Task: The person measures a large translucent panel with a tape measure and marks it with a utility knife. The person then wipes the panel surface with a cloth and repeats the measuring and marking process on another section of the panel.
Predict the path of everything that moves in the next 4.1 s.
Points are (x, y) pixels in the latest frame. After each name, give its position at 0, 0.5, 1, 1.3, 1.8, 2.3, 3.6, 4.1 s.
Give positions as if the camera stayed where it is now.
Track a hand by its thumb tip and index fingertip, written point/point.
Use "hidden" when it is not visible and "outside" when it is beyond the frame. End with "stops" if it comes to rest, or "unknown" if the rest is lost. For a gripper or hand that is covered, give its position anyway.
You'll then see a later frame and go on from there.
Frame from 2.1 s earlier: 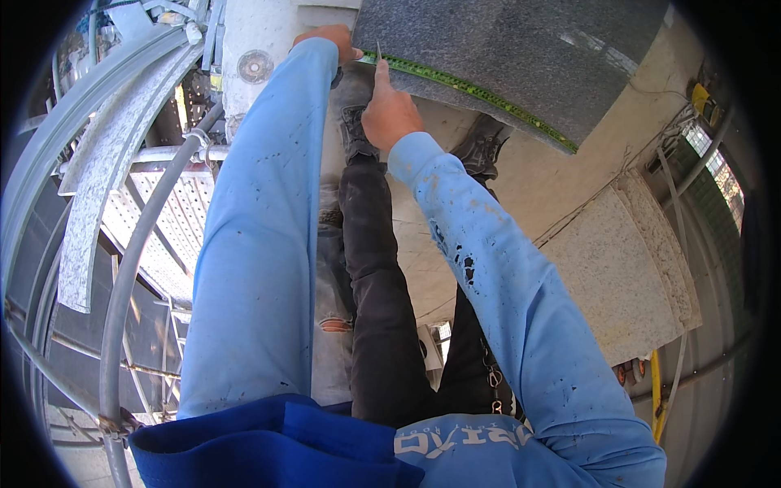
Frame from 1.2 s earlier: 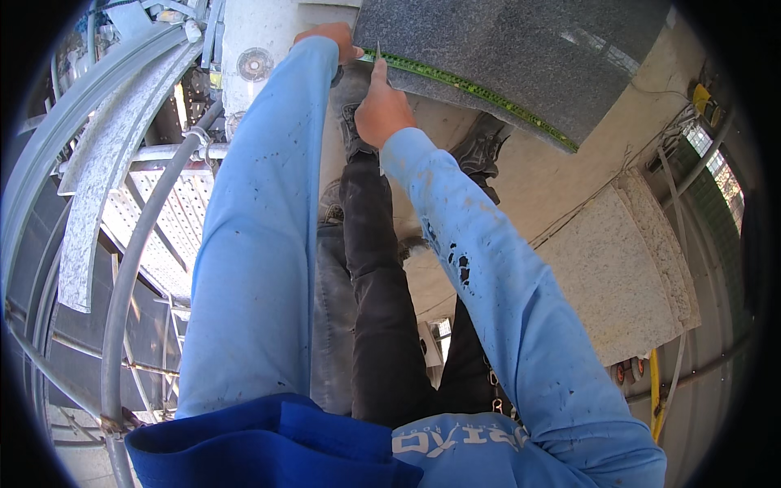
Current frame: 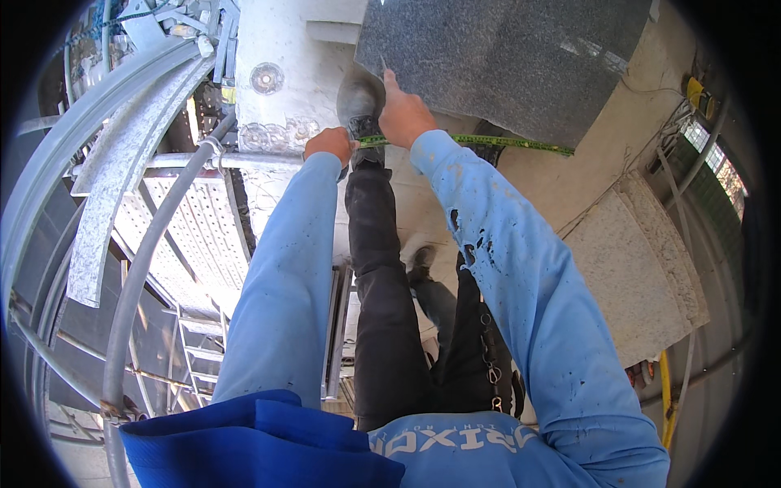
tape measure with green blade: (459, 139) (464, 141) (377, 149) (444, 161) (503, 210) (411, 326) hidden (718, 134)
utility knife: (384, 67) (384, 69) (467, 146) (502, 187) (584, 243) (612, 289) hidden hidden
left hand: (356, 143)/(341, 146) (359, 147)/(343, 149) (359, 152)/(341, 152) (368, 175)/(352, 176) (475, 240)/(452, 234) (460, 297)/(389, 268) (608, 272)/(579, 279) unknown
right hand: (396, 110)/(395, 77) (396, 111)/(394, 77) (399, 128)/(398, 112) (502, 210)/(502, 183) (575, 251)/(589, 232) (607, 292)/(615, 281) (664, 261)/(668, 259) (713, 226)/(716, 225)

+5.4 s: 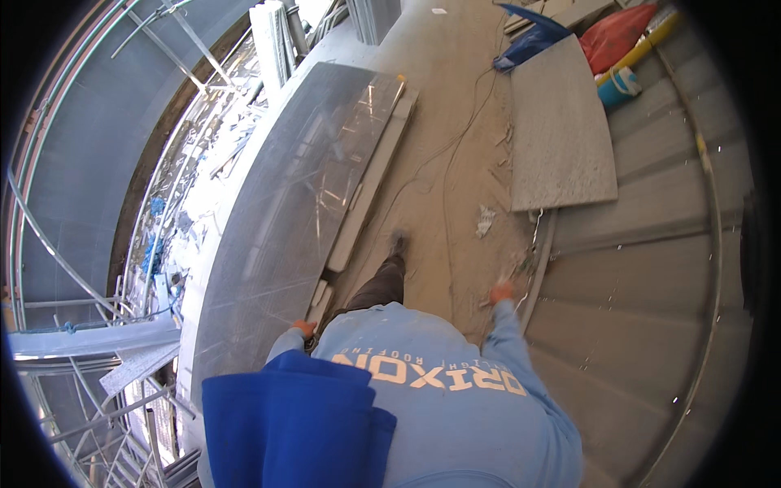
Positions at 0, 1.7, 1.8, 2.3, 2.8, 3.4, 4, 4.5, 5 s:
tape measure with green blade: (310, 343) (401, 61) (400, 29) outside outside outside outside outside hidden
utility knife: hidden (466, 16) (453, 0) outside outside outside outside (318, 23) (319, 47)
long metal straightedge: hidden (288, 31) (288, 31) (288, 31) (288, 31) (288, 31) (288, 31) (270, 100) (281, 130)
left hand: (317, 322)/(307, 328) (399, 38)/(392, 49) (396, 7)/(392, 16) outside (379, 16)/(380, 26) (454, 50)/(460, 55) (364, 41)/(368, 48) (318, 15)/(318, 22) (290, 26)/(289, 31)
right hand: (495, 284)/(499, 283) (467, 19)/(467, 21) (454, 4)/(453, 4) outside outside outside outside (322, 21)/(319, 24) (327, 46)/(324, 47)

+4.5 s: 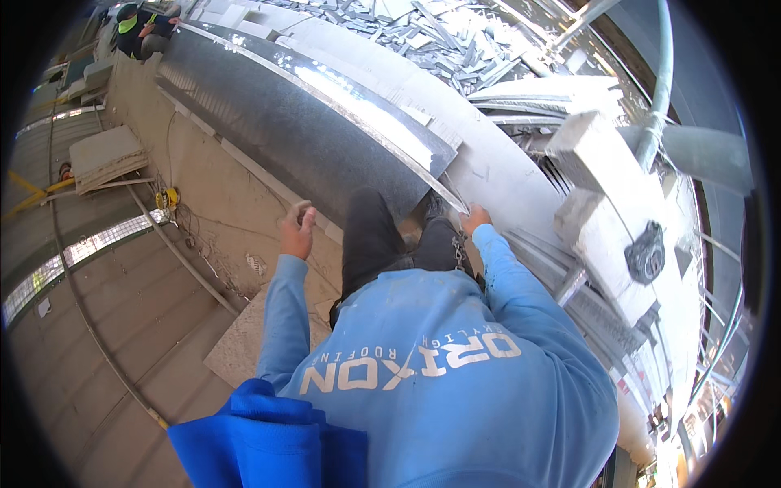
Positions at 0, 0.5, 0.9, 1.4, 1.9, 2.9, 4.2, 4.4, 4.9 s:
utility knife: (465, 207) (468, 193) (457, 191) (476, 179) (476, 174) (457, 157) (467, 158) (469, 162) (468, 156)
long metal straightedge: (336, 107) (347, 114) (358, 133) (381, 126) (382, 122) (380, 122) (344, 94) (344, 91) (346, 98)
left hand: (313, 211)/(311, 205) (418, 155)/(416, 151) (415, 159)/(414, 153) (427, 171)/(428, 163) (428, 172)/(427, 165) (427, 169)/(427, 164) (382, 114)/(358, 101) (377, 108)/(350, 95) (369, 102)/(340, 88)
right hand: (460, 214)/(468, 207) (454, 204)/(468, 200) (448, 207)/(461, 196) (468, 191)/(480, 187) (469, 186)/(481, 182) (454, 171)/(461, 162) (461, 173)/(474, 158) (463, 176)/(476, 162) (459, 169)/(474, 156)

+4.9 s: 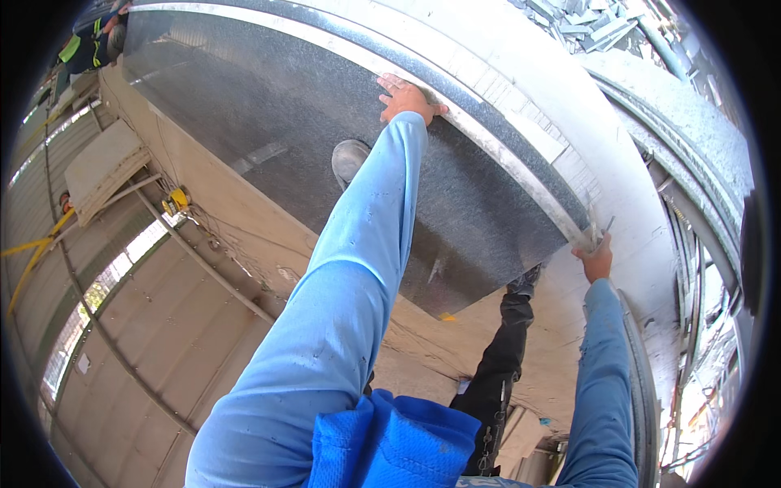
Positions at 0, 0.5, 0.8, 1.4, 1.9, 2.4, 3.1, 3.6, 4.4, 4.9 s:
utility knife: (594, 229) (515, 111) (335, 19) (481, 110) (582, 213) (578, 210) (572, 206) (442, 91) (359, 31) (582, 214)
long metal straightedge: (397, 76) (388, 69) (363, 57) (441, 107) (437, 103) (369, 57) (443, 108) (452, 114) (379, 64) (453, 112)
left hand: (447, 110)/(387, 77) (448, 111)/(390, 80) (437, 105)/(397, 82) (444, 105)/(392, 81) (445, 104)/(388, 75) (454, 116)/(407, 87) (446, 103)/(387, 75) (442, 107)/(389, 76) (451, 114)/(394, 81) (448, 104)/(388, 73)
right hand: (578, 250)/(601, 231) (528, 155)/(527, 134) (365, 28)/(361, 18) (505, 133)/(503, 122) (593, 246)/(594, 224) (375, 51)/(381, 53) (587, 239)/(587, 222) (478, 116)/(475, 107) (387, 44)/(392, 40) (594, 238)/(591, 218)

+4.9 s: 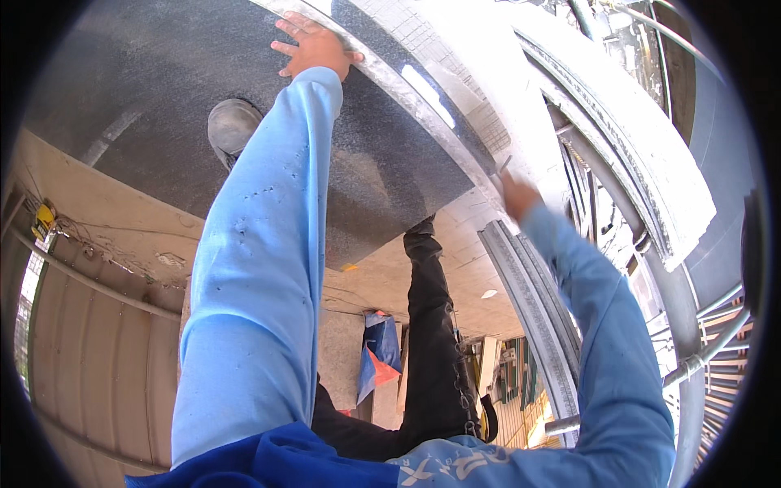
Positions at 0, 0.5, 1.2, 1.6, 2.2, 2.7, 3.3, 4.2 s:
utility knife: (493, 165) (448, 119) (429, 133) (424, 126) outside hidden hidden hidden
long metal straightedge: (366, 61) (329, 39) outside stops
left hand: (360, 52)/(290, 15) (358, 60)/(289, 22) (190, 68)/(172, 42) (133, 123)/(114, 104) unknown
right hand: (506, 188)/(501, 168) (468, 156)/(466, 149) (444, 162)/(446, 163) (440, 159)/(440, 160) outside unknown

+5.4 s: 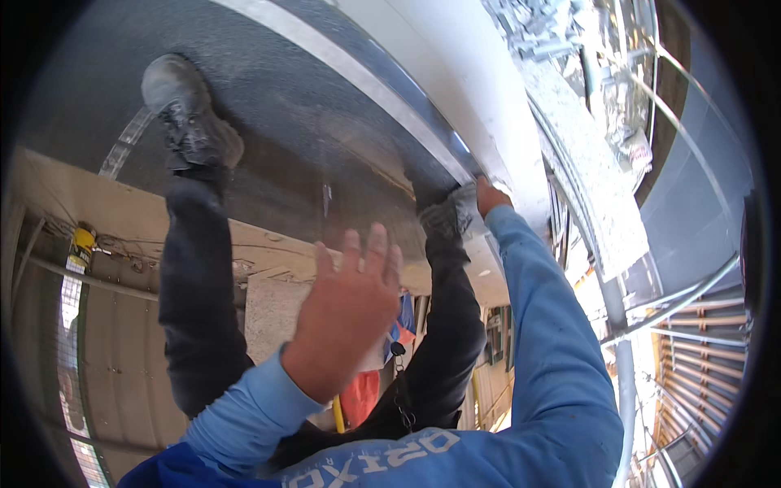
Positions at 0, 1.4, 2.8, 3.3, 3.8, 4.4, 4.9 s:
utility knife: (471, 165) hidden hidden (406, 80) (292, 5) (268, 7) hidden
left hand: (379, 289)/(392, 246) (349, 268)/(357, 219) (373, 283)/(382, 237) (374, 273)/(382, 227) (324, 253)/(324, 226) (57, 199)/(59, 165) (26, 198)/(29, 173)
right hand: (481, 187)/(481, 181) outside unknown

